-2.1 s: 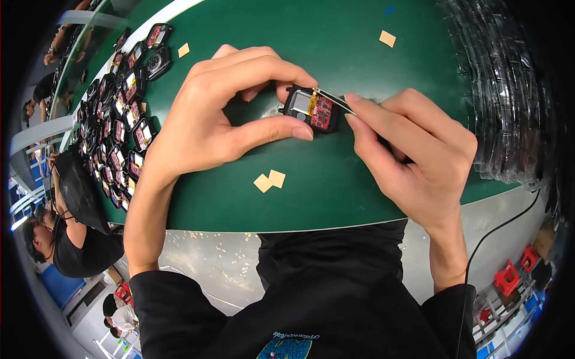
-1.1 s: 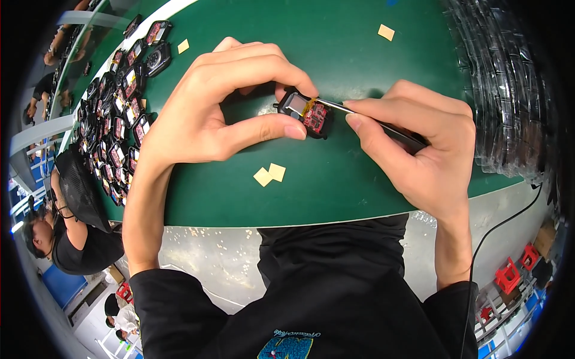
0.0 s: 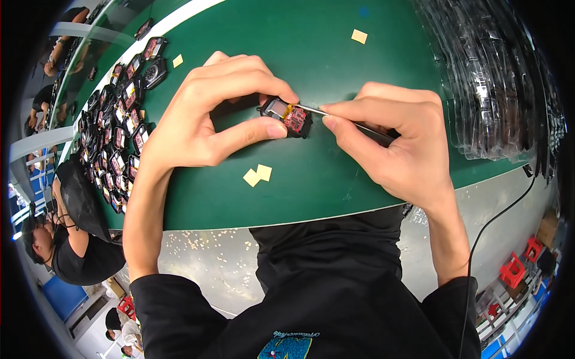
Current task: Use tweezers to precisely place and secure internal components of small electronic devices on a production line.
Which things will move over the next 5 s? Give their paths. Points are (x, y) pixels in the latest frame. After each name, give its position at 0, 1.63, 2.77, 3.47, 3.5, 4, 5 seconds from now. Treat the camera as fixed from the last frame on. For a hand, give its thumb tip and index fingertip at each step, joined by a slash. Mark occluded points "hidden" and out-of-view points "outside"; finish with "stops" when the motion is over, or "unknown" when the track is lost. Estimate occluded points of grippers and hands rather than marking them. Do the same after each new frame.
metal tweezers with black grip: (346, 122) (324, 106) (337, 114) (346, 107) (346, 109) (364, 95) (360, 118)
open smartwatch case with red circuit board: hidden hidden outside outside outside (268, 71) (292, 105)
right hand: (340, 119)/(328, 108) (323, 110)/(316, 95) (330, 114)/(328, 98) (338, 107)/(336, 91) (338, 108)/(336, 91) (356, 95)/(356, 79) (358, 119)/(350, 107)

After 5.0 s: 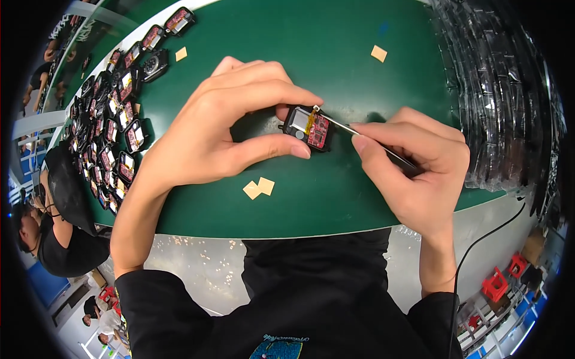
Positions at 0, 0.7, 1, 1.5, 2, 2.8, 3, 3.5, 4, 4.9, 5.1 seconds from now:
metal tweezers with black grip: (368, 141) (366, 136) (364, 137) (360, 140) (359, 144) (381, 130) (367, 128) (342, 122) (362, 128) (384, 116) (384, 116)
open smartwatch case with red circuit board: (307, 127) (309, 123) (309, 121) (303, 128) (302, 133) (305, 130) (281, 96) hidden hidden hidden hidden
open smartwatch case with red circuit board: hidden hidden hidden hidden hidden hidden hidden hidden hidden (287, 69) (298, 98)
left hand: (289, 162)/(311, 103) (290, 161)/(305, 99) (291, 157)/(301, 97) (287, 169)/(297, 101) (290, 175)/(300, 108) (289, 154)/(306, 107) (276, 128)/(278, 70) unknown
right hand: (365, 141)/(360, 128) (363, 138)/(357, 117) (361, 138)/(355, 115) (357, 142)/(349, 125) (356, 147)/(345, 132) (369, 126)/(370, 111) (355, 124)/(356, 106) (337, 123)/(332, 103) (349, 127)/(348, 110) (374, 112)/(376, 98) (376, 112)/(376, 94)

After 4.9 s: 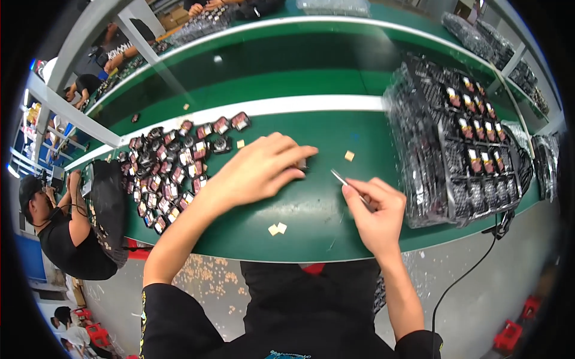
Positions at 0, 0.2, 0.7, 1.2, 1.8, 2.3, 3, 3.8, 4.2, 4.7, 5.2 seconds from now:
metal tweezers with black grip: (353, 190) (353, 190) (349, 194) (343, 206) (342, 203) (338, 205) (336, 208) (335, 194) (325, 195) (339, 198) (350, 190)
open smartwatch case with red circuit board: (300, 163) (305, 180) (305, 179) (309, 195) (310, 194) (305, 198) (304, 200) (466, 132) (508, 161) stops
open smartwatch case with red circuit board: (239, 120) (239, 120) (239, 120) (239, 120) (239, 120) (239, 120) (239, 120) hidden hidden (238, 122) (298, 166)
left hand: (298, 171)/(309, 145) (307, 198)/(311, 152) (298, 193)/(304, 163) (297, 213)/(311, 183) (297, 212)/(309, 181) (292, 217)/(305, 184) (293, 217)/(306, 188) (460, 157)/(471, 120) (495, 147)/(500, 137) (249, 117)/(246, 100) (293, 183)/(300, 135)
right hand: (347, 188)/(348, 180) (348, 188)/(348, 178) (345, 193)/(346, 184) (341, 205)/(337, 197) (342, 204)/(336, 191) (335, 206)/(331, 196) (335, 209)/(330, 200) (334, 195)/(333, 184) (326, 197)/(324, 189) (335, 197)/(335, 185) (345, 190)/(346, 180)

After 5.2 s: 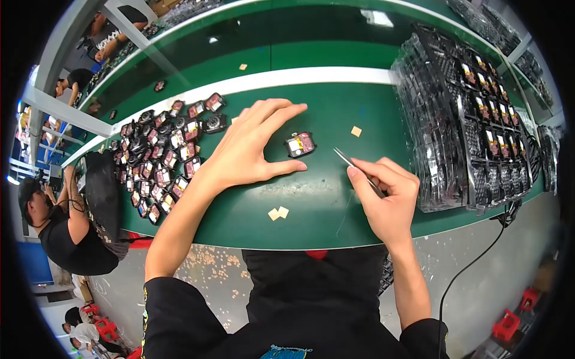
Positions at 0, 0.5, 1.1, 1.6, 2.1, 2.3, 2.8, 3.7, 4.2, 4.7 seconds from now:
metal tweezers with black grip: (358, 171) (358, 175) (350, 190) (348, 187) (347, 188) (346, 189) (347, 190) (347, 191) (345, 193) (352, 191)
open smartwatch case with red circuit board: (300, 144) (305, 156) (315, 181) (312, 179) stops
left hand: (295, 164)/(302, 111) (296, 180)/(307, 139) (301, 203)/(317, 165) (300, 205)/(311, 163) (297, 206)/(311, 163) (297, 209)/(310, 164) (297, 207)/(309, 167) (297, 205)/(309, 168) (300, 207)/(309, 171) (297, 201)/(310, 171)
right hand: (353, 171)/(354, 160) (353, 174)/(354, 162) (347, 189)/(343, 182) (350, 189)/(344, 178) (348, 190)/(339, 177) (345, 192)/(338, 179) (347, 192)/(340, 182) (343, 192)/(338, 182) (342, 193)/(336, 184) (349, 189)/(346, 183)

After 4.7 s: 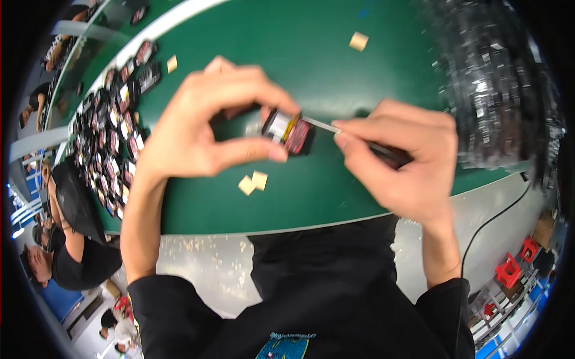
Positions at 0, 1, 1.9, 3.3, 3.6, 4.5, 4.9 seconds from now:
metal tweezers with black grip: (355, 139) (310, 108) (314, 113) (305, 98) (317, 97) (368, 98) (359, 127)
open smartwatch case with red circuit board: (287, 131) (541, 92) (557, 142) stops
open smartwatch case with red circuit board: hidden hidden hidden hidden hidden (287, 62) (290, 87)
left hand: (273, 162)/(284, 114) (528, 129)/(513, 32) unknown
right hand: (349, 136)/(344, 127) (307, 112)/(309, 114) (319, 121)/(311, 116) (303, 94)/(311, 98) (300, 118)/(301, 112) (351, 107)/(351, 93) (351, 126)/(353, 108)

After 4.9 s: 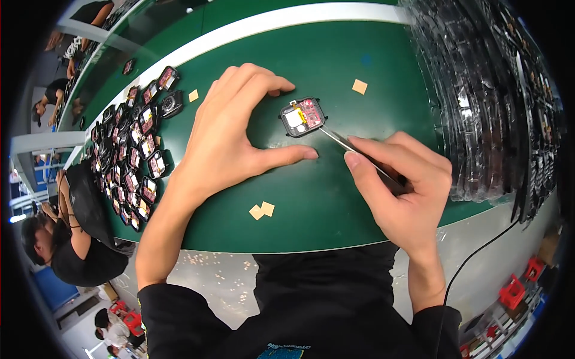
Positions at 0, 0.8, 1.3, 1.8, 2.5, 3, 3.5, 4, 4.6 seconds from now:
metal tweezers with black grip: (361, 156) (358, 153) (357, 155) (357, 157) (355, 162) (354, 162) (351, 164) (347, 144) (323, 130)
open smartwatch case with red circuit board: (303, 117) (313, 143) (312, 139) (308, 148) (305, 150) (302, 151) (300, 152) (277, 144) (230, 101)
left hand: (295, 148)/(291, 89) (296, 173)/(312, 122) (296, 170)/(309, 120) (289, 183)/(308, 128) (293, 179)/(308, 135) (288, 179)/(299, 134) (286, 177)/(298, 135) (284, 174)/(277, 129) (252, 119)/(247, 71)
right hand: (354, 155)/(357, 139) (356, 155)/(349, 141) (356, 155)/(348, 133) (354, 160)/(347, 146) (355, 164)/(344, 149) (351, 163)/(341, 151) (348, 162)/(339, 152) (340, 147)/(340, 141) (328, 135)/(327, 137)

